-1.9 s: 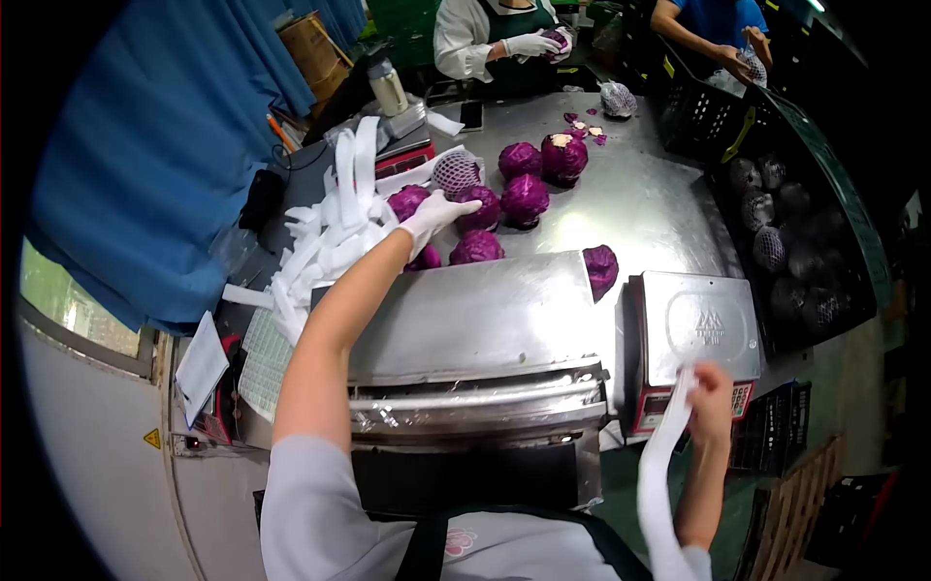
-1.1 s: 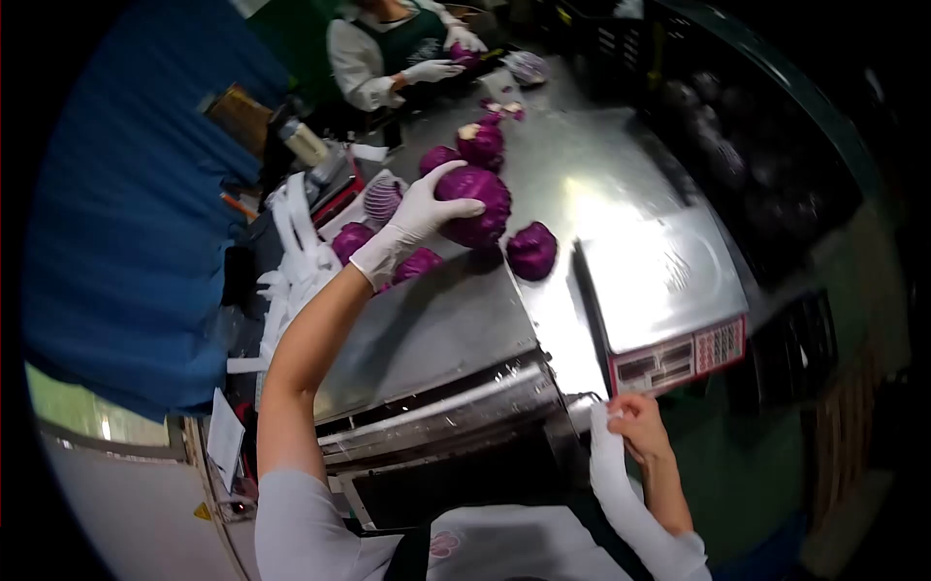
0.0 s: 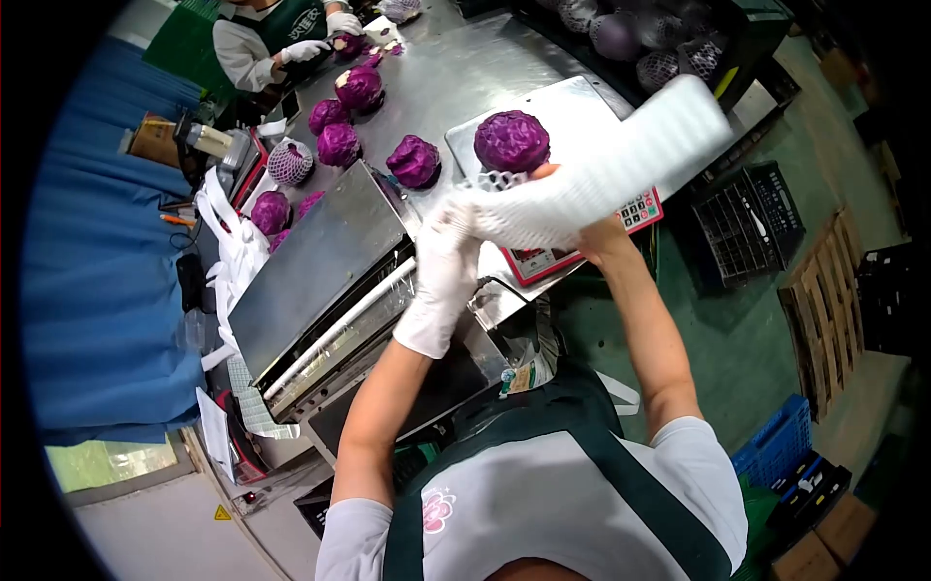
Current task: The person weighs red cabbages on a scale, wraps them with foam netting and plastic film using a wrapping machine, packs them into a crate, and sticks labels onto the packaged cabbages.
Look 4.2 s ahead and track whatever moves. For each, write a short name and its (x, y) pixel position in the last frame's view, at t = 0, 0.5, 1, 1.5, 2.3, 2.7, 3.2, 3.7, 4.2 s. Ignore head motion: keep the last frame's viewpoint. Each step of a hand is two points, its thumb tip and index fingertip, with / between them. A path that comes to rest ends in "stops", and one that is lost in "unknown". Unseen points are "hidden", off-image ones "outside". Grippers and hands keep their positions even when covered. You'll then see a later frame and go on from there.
red cabbage: (512, 142) (512, 142) (427, 269) (328, 372) (269, 298) (269, 298) (265, 295) (337, 423) (367, 439)
white foam net sleeve: (589, 182) (509, 136) (440, 317) (334, 378) (271, 303) (271, 303) (264, 298) (337, 422) (367, 439)
clear plastic film sheet: hidden hidden hidden hidden (303, 333) (311, 375) (284, 301) (323, 405) (363, 431)
left hand: (462, 196)/(478, 190) (452, 133)/(456, 145) (354, 270)/(429, 249) (316, 359)/(322, 333) (274, 368)/(271, 355) (284, 412)/(286, 412) (281, 336)/(241, 292) (312, 430)/(327, 410) (335, 459)/(349, 463)
right hand: (555, 181)/(541, 176) (552, 112)/(553, 124) (462, 249)/(448, 217) (318, 333)/(328, 325) (335, 296)/(319, 287) (367, 342)/(366, 342) (295, 304)/(269, 252) (331, 409)/(356, 386) (400, 412)/(423, 419)

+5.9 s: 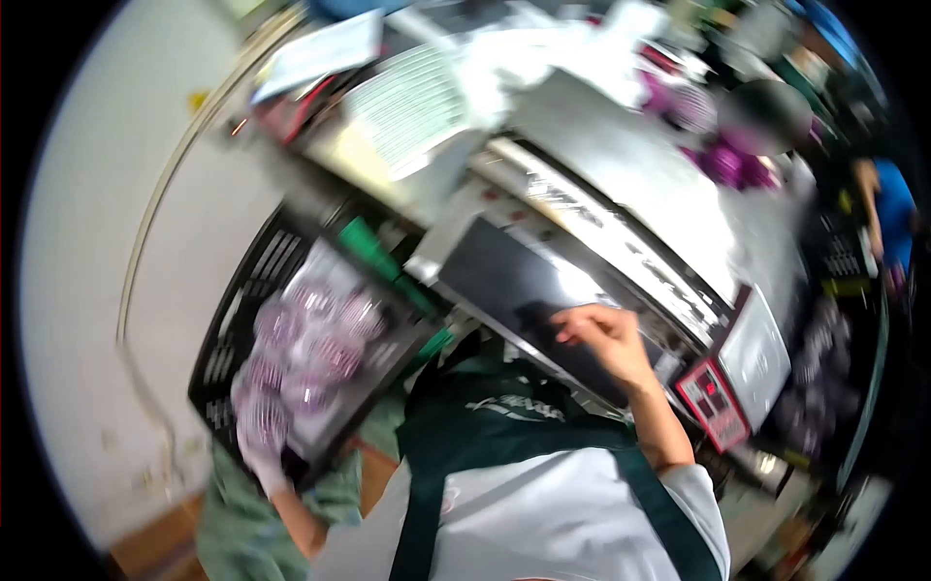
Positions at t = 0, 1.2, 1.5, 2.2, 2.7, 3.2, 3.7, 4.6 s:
red cabbage: (723, 163) (718, 180) (726, 195) (713, 172) (775, 230) (755, 353) (757, 341) (757, 341)
white foam net sleeve: hidden hidden hidden (649, 67) (717, 31) (745, 207) (687, 400) (783, 376)
left hand: (249, 424)/(256, 405) (491, 40)/(485, 35) (630, 83)/(638, 79) (651, 82)/(659, 77) (713, 4)/outside (802, 193)/(795, 172) (749, 367)/(748, 355) (763, 405)/(762, 393)
right hand: (574, 317)/(562, 321) (743, 163)/(732, 172) (757, 190)/(740, 191) (746, 167)/(732, 169) (806, 246)/(795, 235) (786, 369)/(777, 371) (747, 396)/(759, 390) (773, 419)/(769, 411)

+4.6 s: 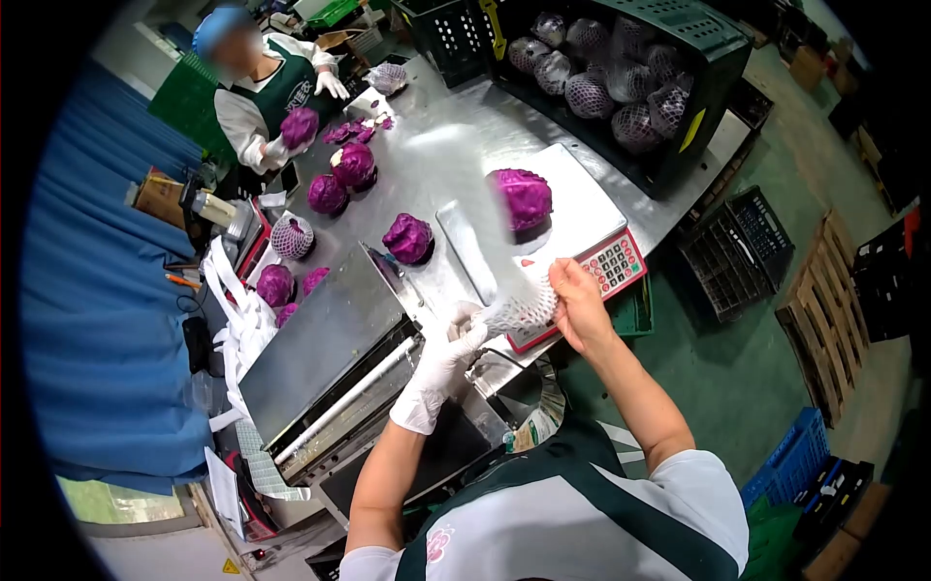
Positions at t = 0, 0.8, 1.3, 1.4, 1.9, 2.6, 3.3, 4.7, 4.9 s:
red cabbage: (519, 202) (519, 202) (499, 221) (462, 280) (371, 505) (274, 405) (284, 383) (358, 476) (389, 484)
white foam net sleeve: (487, 247) (515, 210) (496, 247) (448, 339) (356, 524) (268, 410) (286, 390) (358, 479) (390, 484)
clear plastic film sheet: hidden hidden hidden hidden hidden hidden (333, 424) (353, 452) (385, 468)
left hand: (483, 328)/(481, 312) (448, 197)/(446, 197) (445, 258)/(462, 246) (383, 322)/(418, 300) (304, 487)/(324, 487) (244, 420)/(248, 406) (300, 453)/(302, 443) (331, 487)/(350, 476) (359, 487)/(391, 497)
right hand: (553, 263)/(542, 266) (584, 185)/(577, 174) (574, 200)/(528, 194) (542, 261)/(485, 242) (349, 515)/(356, 513) (262, 434)/(262, 379) (361, 413)/(346, 416) (333, 463)/(367, 459) (376, 460)/(415, 485)

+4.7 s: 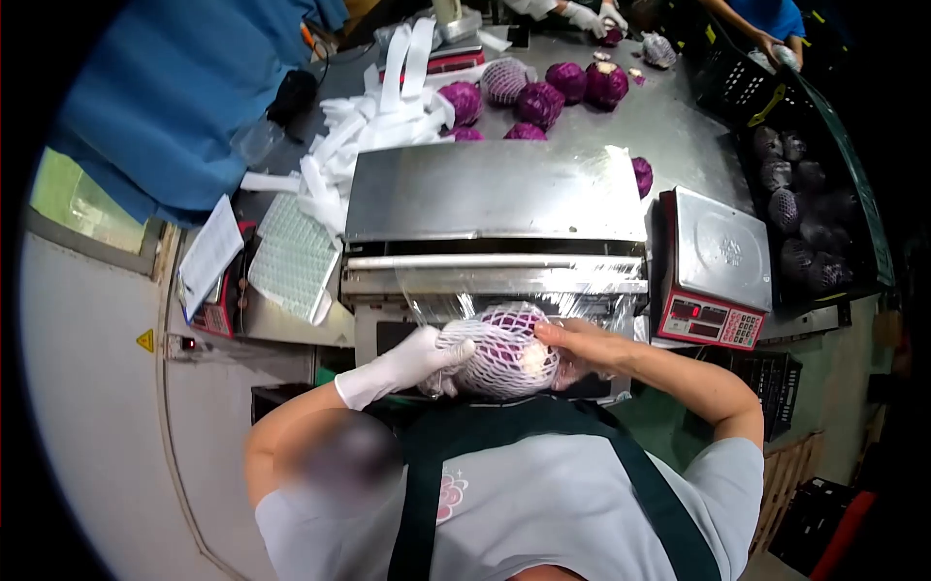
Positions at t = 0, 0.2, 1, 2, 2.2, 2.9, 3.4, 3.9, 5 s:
red cabbage: (508, 350) (500, 375) (528, 382) (432, 442) (369, 491) (399, 451) (399, 451) hidden hidden
large red cabbage: (605, 84) (605, 84) (605, 84) (605, 84) (605, 84) (605, 84) (605, 84) (604, 83) (739, 219)
white foam net sleeve: (502, 353) (500, 375) (528, 382) (431, 442) (369, 491) (399, 451) (399, 451) hidden hidden
clear plastic film sheet: (512, 320) (501, 355) (529, 381) (434, 439) (370, 490) (399, 451) (399, 451) hidden hidden
left hand: (473, 344)/(478, 342) (463, 358)/(476, 388) (490, 344)/(500, 339) (380, 466)/(391, 430) (327, 504)/(339, 478) (360, 462)/(374, 467) (343, 278)/(352, 276) (364, 219)/(373, 217) (440, 86)/(440, 82)
right hand: (535, 321)/(525, 337) (537, 345)/(533, 393) (540, 351)/(547, 350) (398, 389)/(396, 421) (347, 439)/(352, 433) (457, 389)/(456, 387) (651, 141)/(652, 133) (599, 79)/(616, 62) (760, 226)/(756, 211)

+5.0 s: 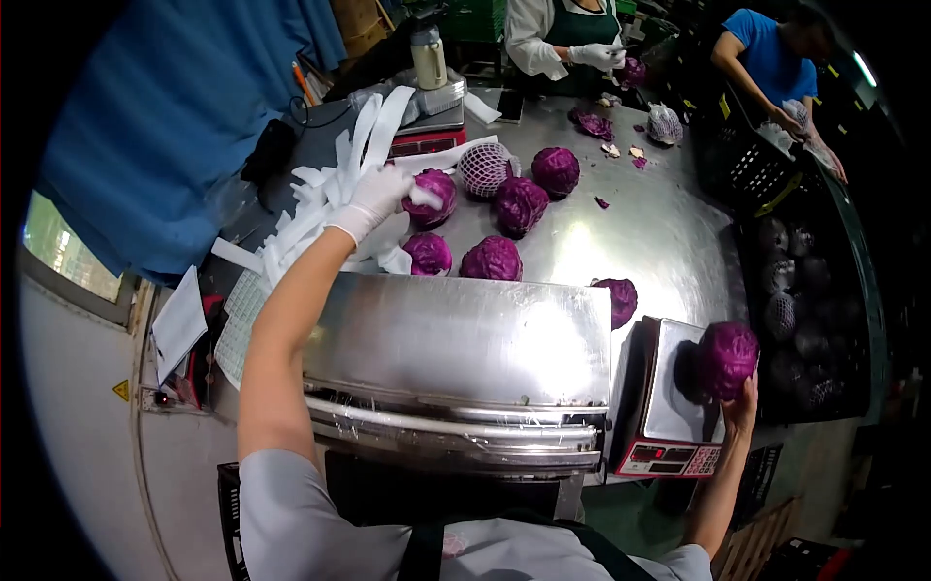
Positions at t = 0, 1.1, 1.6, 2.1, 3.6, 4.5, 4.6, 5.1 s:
large red cabbage: (726, 360) (702, 465) (702, 465) (702, 465) (723, 441) outside (381, 574) (394, 427)
white foam net sleeve: (415, 195) outside (607, 453) (760, 383) (692, 508) outside (375, 580) (383, 430)
left hand: (400, 191)/(400, 186) (621, 507)/(633, 480) (672, 389)/(662, 400) (672, 382)/(672, 381) (708, 440)/(714, 391) (372, 544)/(392, 535) (362, 540)/(381, 532) (333, 395)/(338, 375)
right hand: (747, 377)/(748, 350) (646, 508)/(648, 492) (682, 397)/(673, 394) (716, 388)/(706, 384) (679, 454)/(690, 415) (425, 541)/(420, 555) (418, 523)/(415, 534) (440, 368)/(416, 365)

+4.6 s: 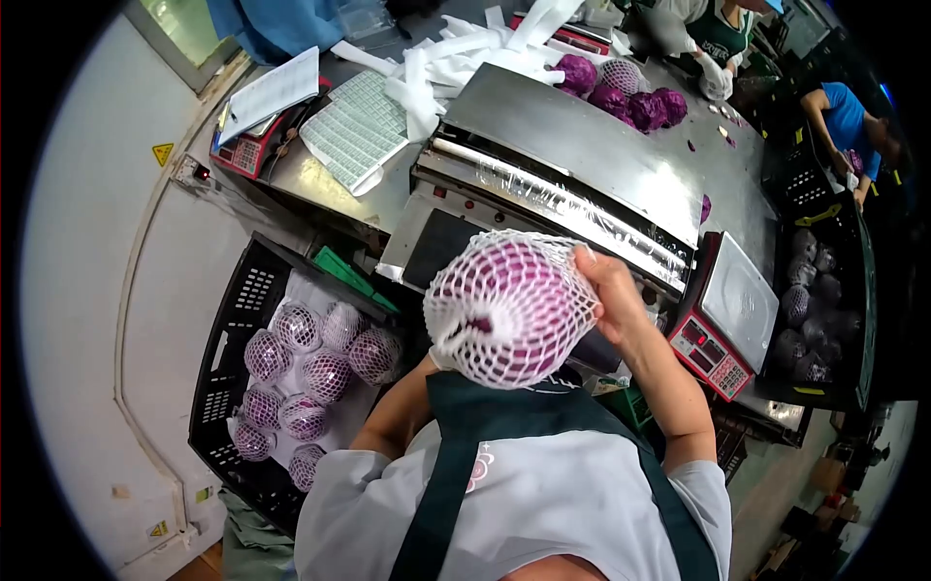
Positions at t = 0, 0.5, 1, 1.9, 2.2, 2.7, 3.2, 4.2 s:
large red cabbage: (512, 308) (607, 140) (613, 114) (611, 129) (611, 129) (620, 153) (547, 321) (562, 385)
white foam net sleeve: (508, 311) (602, 135) (610, 111) (610, 129) (610, 129) (617, 153) (548, 321) (561, 385)
clear plastic film sheet: hidden hidden hidden (603, 227) (625, 130) (609, 170) (539, 300) (571, 372)
left hand: (494, 268)/(524, 260) (566, 99)/(572, 92) (563, 121)/(587, 90) (499, 202)/(493, 205) (565, 120)/(573, 75) (589, 180)/(579, 123) (519, 275)/(498, 335) (563, 326)/(579, 338)
right hand: (580, 246)/(568, 264) (651, 118)/(608, 128) (625, 161)/(622, 102) (696, 300)/(689, 299) (691, 154)/(695, 124) (633, 198)/(644, 147) (598, 322)/(582, 352) (638, 296)/(642, 312)

